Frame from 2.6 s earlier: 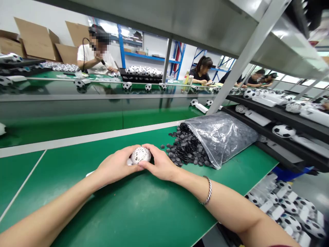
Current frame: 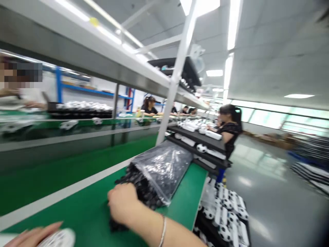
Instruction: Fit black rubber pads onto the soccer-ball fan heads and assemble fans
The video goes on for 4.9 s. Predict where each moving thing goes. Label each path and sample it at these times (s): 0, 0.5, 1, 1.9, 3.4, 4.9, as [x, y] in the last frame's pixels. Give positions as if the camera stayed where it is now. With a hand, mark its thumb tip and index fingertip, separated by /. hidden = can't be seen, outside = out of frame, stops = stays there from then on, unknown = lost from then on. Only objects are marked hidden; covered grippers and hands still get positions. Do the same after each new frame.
black rubber pad: hidden hidden [89, 216] outside hidden hidden
right hand: [113, 211]/[114, 205] [110, 209]/[111, 195] [87, 224]/[87, 220] outside [125, 190]/[126, 188] outside

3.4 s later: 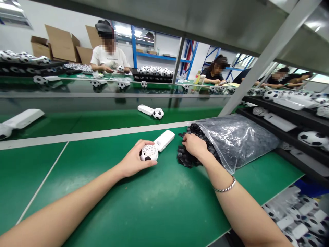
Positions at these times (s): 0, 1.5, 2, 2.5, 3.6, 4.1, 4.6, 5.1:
white soccer-ball handheld fan: [155, 148] [153, 149] [106, 107] [154, 113] stops
white soccer-ball handheld fan: [18, 122] [18, 122] [18, 122] [72, 116] [158, 146] [153, 148] [156, 148] [153, 143]
black rubber pad: hidden hidden hidden hidden hidden [158, 152] [157, 152] [150, 148]
left hand: [156, 162]/[154, 146] [152, 160]/[154, 146] [130, 122]/[124, 115] [90, 125]/[82, 116] [159, 157]/[158, 135] [159, 155]/[158, 137] [158, 153]/[158, 137] [144, 149]/[153, 136]
right hand: [184, 142]/[184, 141] [154, 156]/[157, 157] unknown

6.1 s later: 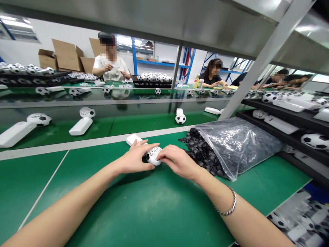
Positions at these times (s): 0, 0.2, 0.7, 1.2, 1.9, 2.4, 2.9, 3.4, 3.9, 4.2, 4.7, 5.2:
left hand: [152, 166]/[159, 145] [161, 165]/[160, 147] [160, 165]/[159, 146] [161, 165]/[160, 146] [159, 164]/[157, 147] [160, 164]/[158, 149] [159, 166]/[156, 145] [158, 166]/[159, 149] [153, 167]/[160, 150] [153, 167]/[160, 150] [157, 168]/[160, 151] [157, 166]/[161, 152]
right hand: [163, 159]/[157, 160] [161, 160]/[155, 161] [159, 158]/[157, 148] [159, 157]/[158, 145] [158, 159]/[157, 146] [156, 159]/[156, 146] [177, 147]/[179, 145] [170, 151]/[169, 150] [163, 157]/[155, 154] [162, 159]/[159, 159] [159, 162]/[157, 162] [156, 161]/[159, 159]

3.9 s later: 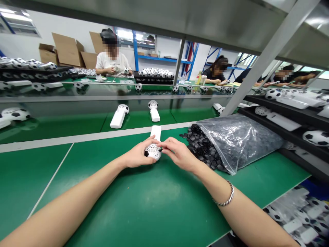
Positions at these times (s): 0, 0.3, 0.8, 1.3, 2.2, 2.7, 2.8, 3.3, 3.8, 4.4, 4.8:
black rubber pad: hidden hidden hidden hidden hidden [164, 148] [164, 148] [162, 149] [157, 154] stops
right hand: [165, 150]/[157, 148] [163, 152]/[161, 153] [160, 156]/[159, 155] [157, 154]/[160, 153] [175, 148]/[172, 148] [167, 148]/[162, 149] [166, 149]/[162, 149] [165, 150]/[161, 149] [161, 153]/[159, 154] [160, 153]/[160, 154] [159, 153]/[160, 153]

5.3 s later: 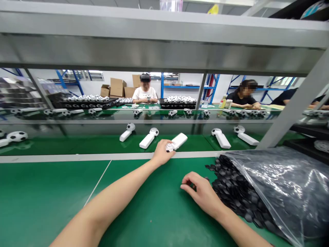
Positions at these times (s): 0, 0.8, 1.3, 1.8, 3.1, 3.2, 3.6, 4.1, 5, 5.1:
white soccer-ball handheld fan: [175, 143] [214, 146] stops
white soccer-ball handheld fan: [127, 132] [127, 132] [146, 129] [161, 162] [188, 181] [188, 181] [186, 184] [186, 184] [183, 178] [183, 179]
left hand: [173, 153]/[172, 144] [154, 138]/[144, 132] [144, 135]/[141, 134] [141, 164]/[147, 164] [184, 191]/[181, 164] [182, 189]/[181, 165] [186, 193]/[184, 165] [185, 188]/[184, 168] [170, 176]/[185, 168] [170, 175]/[185, 168]
right hand: [184, 185]/[184, 186] [188, 192]/[184, 186] [212, 189]/[206, 188] [207, 188]/[204, 185] [195, 176]/[192, 174] [195, 177]/[191, 174] [186, 186]/[185, 186] [185, 184]/[187, 173] [194, 177]/[192, 176] [193, 178]/[190, 176]

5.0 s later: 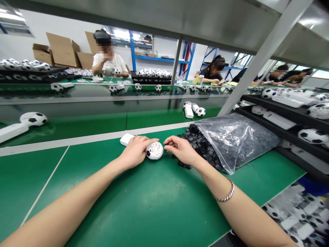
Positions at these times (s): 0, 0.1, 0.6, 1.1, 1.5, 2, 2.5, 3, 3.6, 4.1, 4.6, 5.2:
white soccer-ball handheld fan: [147, 147] [147, 148] [147, 147] [147, 147] [148, 147] [148, 147] [146, 151] [151, 146] [153, 146] [153, 147] [153, 146] [155, 146]
black rubber pad: hidden [163, 146] [161, 148] [157, 154] [157, 154] hidden hidden hidden hidden hidden hidden hidden
left hand: [144, 150]/[158, 141] [144, 150]/[158, 140] [153, 161]/[158, 140] [160, 158]/[159, 141] [160, 158]/[158, 143] [160, 160]/[160, 144] [158, 167]/[160, 149] [157, 163]/[160, 143] [153, 162]/[160, 146] [153, 162]/[161, 147] [156, 161]/[161, 148] [160, 162]/[158, 145]
right hand: [166, 147]/[164, 146] [165, 147]/[162, 146] [164, 149]/[160, 149] [159, 154]/[158, 145] [158, 155]/[158, 143] [157, 154]/[159, 144] [154, 160]/[159, 149] [176, 149]/[177, 149] [176, 154]/[172, 156] [159, 157]/[154, 159] [157, 158]/[158, 154] [176, 143]/[177, 141]

